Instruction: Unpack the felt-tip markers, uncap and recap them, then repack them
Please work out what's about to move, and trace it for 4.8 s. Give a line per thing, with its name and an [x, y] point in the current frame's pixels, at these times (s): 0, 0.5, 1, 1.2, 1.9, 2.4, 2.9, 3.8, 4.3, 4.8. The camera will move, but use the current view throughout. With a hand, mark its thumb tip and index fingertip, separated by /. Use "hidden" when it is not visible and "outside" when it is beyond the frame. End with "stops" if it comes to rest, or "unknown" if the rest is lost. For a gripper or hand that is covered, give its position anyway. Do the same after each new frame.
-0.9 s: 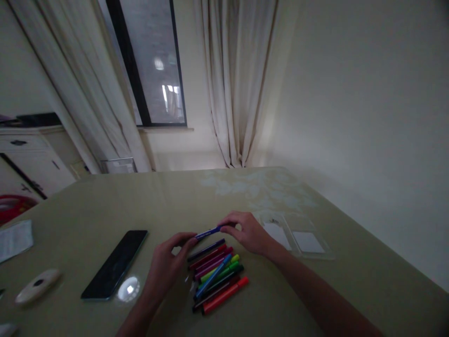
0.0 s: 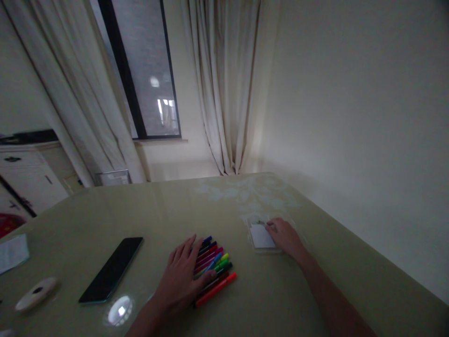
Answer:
orange marker: [216, 290] [212, 271] [208, 264] [207, 262] [218, 256] [228, 246] [231, 255] stops
brown marker: [212, 286] [208, 269] [203, 268] [201, 268] [189, 265] [189, 265] [189, 265] [204, 262] [222, 247] [224, 244]
dark green marker: [219, 274] [211, 263] [206, 254] [204, 252] [202, 252] stops
light blue marker: [210, 267] [208, 262] [205, 251] [203, 249] [190, 263] stops
yellow marker: [217, 262] [210, 255] [205, 245] [201, 245] [197, 245] stops
magenta marker: [210, 258] [211, 247] [192, 248] stops
clear plastic marker case: [270, 236] [249, 251] [250, 254] [252, 257] [252, 253] stops
left hand: [212, 270]/[204, 241] [211, 273]/[208, 244] [208, 266]/[206, 259] [206, 263]/[206, 259] [219, 261]/[217, 259] [223, 270]/[224, 265] [228, 282]/[233, 266] [207, 268]/[206, 270] [221, 267]/[221, 263] [225, 270]/[220, 268]
right hand: [268, 226]/[266, 226] [245, 237]/[241, 234] [250, 241]/[243, 235] [251, 242]/[244, 236] [227, 247]/[225, 250] [231, 240]/[229, 239] [229, 249]/[226, 246] [230, 244]/[229, 250] [230, 240]/[229, 245] [227, 244]/[224, 243]

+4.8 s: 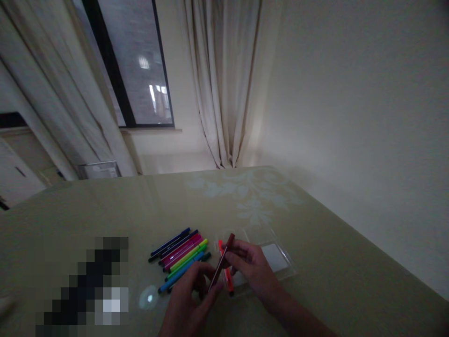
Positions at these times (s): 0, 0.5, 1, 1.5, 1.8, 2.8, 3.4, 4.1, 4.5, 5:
brown marker: [222, 261] [230, 264] stops
dark green marker: [192, 269] [192, 269] [197, 265] [211, 271] [225, 259] [235, 263] stops
light blue marker: [181, 272] [181, 272] [181, 272] [181, 272] [181, 272] [181, 272] [206, 264] [236, 248] [240, 264] [238, 263]
bright green marker: [186, 264] [186, 264] [186, 264] [186, 264] [186, 264] [186, 264] [186, 264] [186, 264] [186, 264] [198, 255]
left hand: [222, 281]/[216, 277] [220, 304]/[236, 281] [196, 273]/[202, 265] [213, 272]/[210, 273] [218, 277]/[217, 277] [223, 297]/[237, 281] [206, 267]/[209, 272] [224, 293]/[229, 272] [219, 292]/[234, 280] [198, 273]/[207, 261]
right hand: [225, 252]/[221, 248] [229, 256]/[225, 251] [230, 255]/[229, 260] [219, 265]/[219, 267] [230, 245]/[228, 253] [235, 257]/[236, 263] [219, 265]/[217, 260] [235, 239]/[229, 236] [236, 254]/[233, 250] [237, 255]/[236, 259]

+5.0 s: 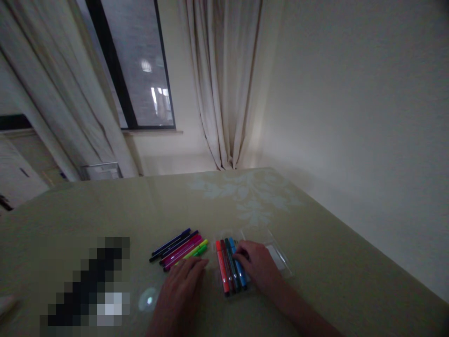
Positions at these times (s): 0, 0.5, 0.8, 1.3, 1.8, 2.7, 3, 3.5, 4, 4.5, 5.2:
bright green marker: [198, 254] [209, 261] [220, 266] [221, 262] [245, 256] [240, 263] stops
yellow marker: [191, 254] [191, 254] [191, 254] [191, 254] [191, 254] [193, 255] [196, 259] [220, 273] [248, 255] [247, 259] [243, 265]
left hand: [197, 273]/[207, 262] [204, 267]/[204, 270] [218, 278]/[221, 272] [222, 281]/[226, 271] [220, 294]/[235, 279] [187, 263]/[190, 257] [194, 266]/[197, 264] [217, 275]/[223, 270] [219, 288]/[232, 278] [217, 292]/[233, 278] [214, 296]/[231, 278]
right hand: [237, 256]/[236, 259] [222, 263]/[221, 265] [222, 254]/[222, 261] [219, 264]/[223, 261] [240, 245]/[239, 244] [238, 248]/[238, 251] [228, 256]/[228, 261] [222, 261]/[222, 262] [246, 245]/[241, 243] [247, 250]/[244, 246] [241, 243]/[232, 239]

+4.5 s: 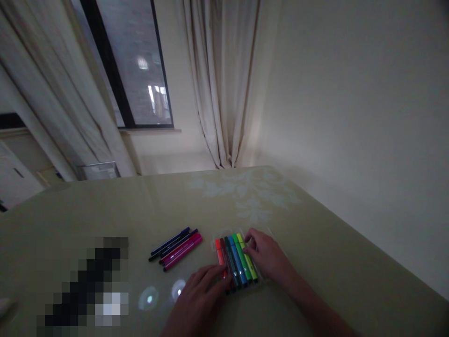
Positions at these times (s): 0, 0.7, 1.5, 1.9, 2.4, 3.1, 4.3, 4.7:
yellow marker: [248, 257] [235, 263] stops
magenta marker: [183, 254] [183, 254] [187, 247] [218, 259] [222, 275] [249, 248] [243, 260] [243, 260]
pink marker: [181, 251] [181, 251] [181, 251] [181, 251] [181, 251] [181, 251] [184, 253] [222, 263]
clear plastic marker case: [250, 259] [250, 260] [241, 262] stops
left hand: [217, 290]/[233, 277] [214, 294]/[232, 277] [177, 252]/[182, 254] [213, 266]/[215, 270] [225, 279]/[227, 276] [221, 296]/[226, 269] [177, 256]/[179, 259] [217, 273]/[216, 272]
right hand: [247, 249]/[245, 244] [241, 241]/[232, 237] [239, 239]/[232, 236] [222, 254]/[217, 256] [214, 269]/[219, 257] [244, 234]/[244, 237] [240, 244]/[241, 247] [218, 262]/[217, 263]

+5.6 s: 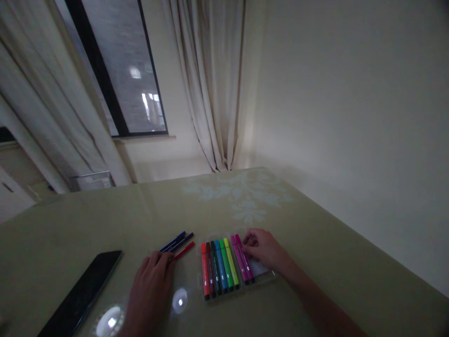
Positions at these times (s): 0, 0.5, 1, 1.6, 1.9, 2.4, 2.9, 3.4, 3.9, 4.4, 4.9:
red marker: [180, 255] [204, 252] [216, 263] [254, 250] [250, 257] stops
dark purple marker: [179, 245] [179, 245] [179, 245] [179, 245] [179, 245] [179, 249] [216, 260] [234, 248] [254, 255] stops
black marker: [172, 246] [172, 246] [172, 246] [172, 246] [172, 246] [172, 246] [172, 246] [172, 246] [167, 250] [169, 250] [214, 260]
left hand: [172, 260]/[175, 259] [199, 262]/[205, 263] [215, 275]/[211, 274] [171, 258]/[171, 252] [168, 260]/[168, 254] [170, 259]/[174, 258] [213, 278]/[211, 276] [183, 260]/[182, 253] [162, 257]/[162, 254] [164, 259]/[166, 258] [211, 275]/[210, 272]
right hand: [244, 249]/[243, 247] [228, 252]/[227, 251] [215, 262]/[211, 258] [250, 238]/[244, 241] [243, 245]/[239, 243] [249, 247]/[250, 249] [218, 260]/[214, 257] [236, 240]/[231, 239] [252, 247]/[247, 246] [254, 248]/[257, 250] [217, 264]/[215, 263]

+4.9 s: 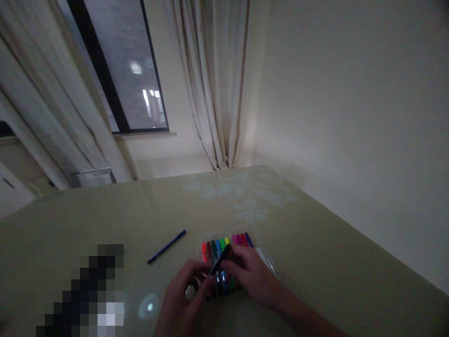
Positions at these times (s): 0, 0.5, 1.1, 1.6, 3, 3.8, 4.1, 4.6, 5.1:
black marker: [218, 263] [266, 245] [261, 255] hidden [262, 255] stops
dark blue marker: [167, 247] [167, 247] [170, 248] [215, 253] [266, 254] stops
black smartphone: [78, 296] [78, 296] [78, 296] [78, 296] hidden [131, 259] [147, 267] [161, 263] [161, 266]
left hand: [213, 276]/[212, 272] [164, 252]/[163, 242] [164, 255]/[166, 253] [210, 271]/[211, 268] unknown
right hand: [219, 264]/[217, 263] [259, 232]/[265, 240] [262, 247]/[263, 246] [229, 252]/[225, 250] [263, 242]/[267, 244] stops

